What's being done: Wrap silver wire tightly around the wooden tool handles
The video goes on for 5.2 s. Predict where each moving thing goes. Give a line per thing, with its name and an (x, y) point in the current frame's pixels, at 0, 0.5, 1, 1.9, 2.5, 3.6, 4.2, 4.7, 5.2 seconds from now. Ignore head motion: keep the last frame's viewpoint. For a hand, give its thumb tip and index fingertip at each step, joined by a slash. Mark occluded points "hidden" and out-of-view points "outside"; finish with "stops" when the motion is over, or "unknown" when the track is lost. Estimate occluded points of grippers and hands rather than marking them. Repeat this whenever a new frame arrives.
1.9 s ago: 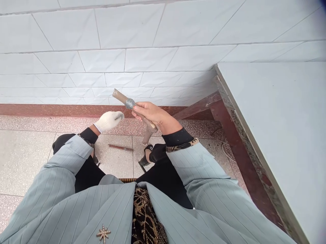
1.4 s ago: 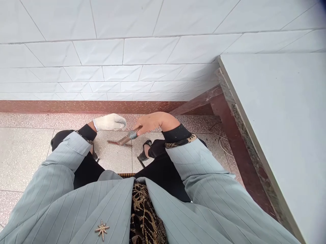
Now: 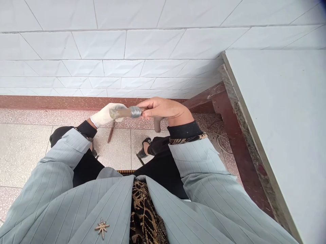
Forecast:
bent wooden handle with silver wire coil: (142, 112) (140, 109) (146, 99) (151, 87) (152, 86) (144, 87) (142, 121) (143, 119) (139, 118)
small thin brown stick: (112, 131) (114, 132) (119, 137) (114, 131) (119, 138) (116, 133) (113, 133) (118, 136) (116, 134)
small grey-white cloth: (119, 108) (113, 102) (130, 107) (126, 107) (122, 108) (120, 106) (125, 118) (124, 114) (122, 111)
left hand: (128, 115)/(128, 115) (115, 92)/(118, 95) (130, 109)/(137, 106) (126, 108)/(131, 107) (124, 99)/(123, 110) (121, 106)/(120, 111) (128, 120)/(129, 122) (129, 118)/(131, 115) (126, 118)/(129, 115)
right hand: (139, 120)/(133, 119) (141, 112)/(136, 114) (146, 97)/(142, 101) (151, 84)/(149, 89) (152, 81)/(152, 89) (137, 91)/(138, 93) (141, 128)/(139, 128) (144, 122)/(141, 125) (139, 120)/(138, 124)

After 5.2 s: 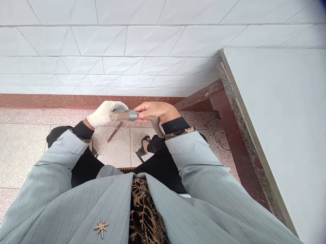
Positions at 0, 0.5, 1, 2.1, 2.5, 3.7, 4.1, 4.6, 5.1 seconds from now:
bent wooden handle with silver wire coil: (139, 116) (135, 119) (134, 118) (132, 114) (129, 116) hidden (131, 120) (131, 119) (135, 107)
small thin brown stick: (115, 131) (108, 131) (112, 130) (107, 132) (115, 133) (108, 131) (109, 131) (107, 132) (108, 133)
small grey-white cloth: (121, 109) (117, 113) (113, 105) (115, 109) hidden (117, 108) (113, 108) (110, 99) (119, 116)
left hand: (125, 116)/(128, 113) (118, 121)/(121, 118) (121, 109)/(121, 107) (121, 101)/(117, 106) (123, 103)/(120, 106) (116, 110)/(119, 112) (112, 109)/(115, 111) (109, 101)/(113, 103) (120, 116)/(121, 119)
right hand: (138, 118)/(137, 122) (134, 120)/(134, 124) (134, 112)/(127, 120) (130, 107)/(122, 114) (128, 108)/(120, 115) unknown

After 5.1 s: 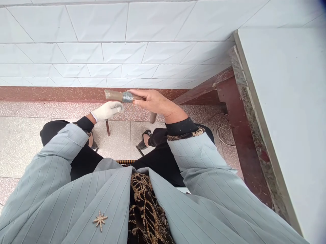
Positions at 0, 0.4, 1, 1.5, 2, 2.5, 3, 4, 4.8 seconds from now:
bent wooden handle with silver wire coil: (135, 99) (139, 106) (136, 112) (136, 113) (144, 94) (134, 116) (146, 97) (144, 107) (137, 126)
small thin brown stick: (107, 127) (117, 128) (106, 128) (116, 128) (105, 128) (117, 131) (106, 130) (106, 130) (113, 130)
small grey-white cloth: (119, 108) (118, 110) (118, 108) (118, 111) (120, 109) (118, 112) (120, 115) (117, 113) (120, 118)
left hand: (120, 109)/(121, 112) (118, 112)/(120, 115) (121, 111)/(122, 113) (119, 113)/(119, 115) (120, 110)/(122, 114) (118, 115)/(119, 118) (120, 117)/(121, 120) (119, 115)/(120, 117) (121, 120)/(122, 122)
right hand: (134, 102)/(125, 92) (139, 111)/(130, 107) (135, 118)/(123, 110) (135, 116)/(127, 113) (138, 103)/(133, 88) (133, 120)/(124, 117) (140, 102)/(135, 89) (141, 113)/(129, 102) (138, 132)/(127, 128)

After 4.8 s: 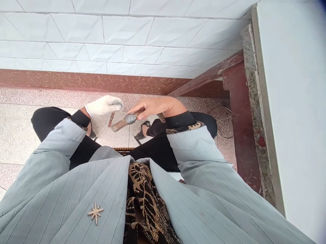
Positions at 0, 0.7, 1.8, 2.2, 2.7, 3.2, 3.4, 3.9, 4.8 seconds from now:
bent wooden handle with silver wire coil: (137, 115) (136, 105) (139, 100) (135, 112) (141, 98) (137, 107) (137, 111) (143, 96) (136, 112)
small thin brown stick: (112, 119) (121, 128) (121, 126) (120, 125) (120, 122) (115, 125) (118, 122) (122, 124) (116, 124)
small grey-white cloth: (119, 106) (125, 113) (123, 109) (123, 111) (124, 111) (125, 113) (124, 110) (124, 110) (122, 106)
left hand: (120, 108)/(121, 110) (126, 114)/(127, 116) (124, 111)/(125, 113) (126, 111)/(127, 113) (127, 113)/(127, 114) (126, 115)/(127, 117) (125, 112)/(126, 114) (128, 113)/(127, 115) (125, 109)/(125, 109)
right hand: (138, 120)/(126, 117) (134, 109)/(130, 101) (138, 104)/(138, 102) (136, 117)/(133, 115) (139, 103)/(135, 97) (138, 111)/(137, 108) (138, 115)/(136, 113) (141, 100)/(138, 94) (138, 116)/(132, 113)

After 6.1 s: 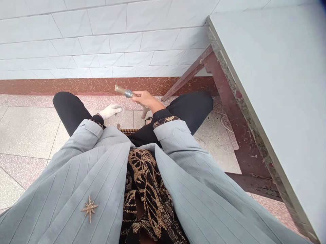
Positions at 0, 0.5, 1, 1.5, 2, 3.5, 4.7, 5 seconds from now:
bent wooden handle with silver wire coil: (134, 96) (132, 113) (132, 99) (131, 113) (131, 100) (132, 111) stops
small thin brown stick: (118, 127) (114, 125) (116, 123) (111, 124) (117, 126) hidden (114, 124) (114, 125)
right hand: (132, 101)/(128, 96) (134, 116)/(129, 114) (130, 102)/(125, 97) (134, 116)/(127, 114) (129, 103)/(123, 99) (134, 115)/(130, 114) (135, 115)/(129, 113) (134, 115)/(127, 113)

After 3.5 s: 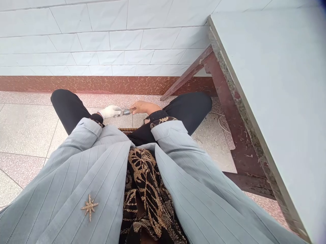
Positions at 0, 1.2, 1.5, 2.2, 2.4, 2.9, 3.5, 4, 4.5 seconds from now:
bent wooden handle with silver wire coil: (131, 110) (131, 110) (131, 110) (131, 112) (133, 113) (131, 101) (131, 114) (131, 107) (131, 112)
right hand: (134, 114)/(129, 113) (134, 114)/(128, 112) (134, 114)/(127, 112) (135, 116)/(129, 114) (136, 116)/(130, 115) (130, 105)/(126, 100) (133, 116)/(126, 115) (133, 110)/(129, 107) (134, 115)/(127, 113)

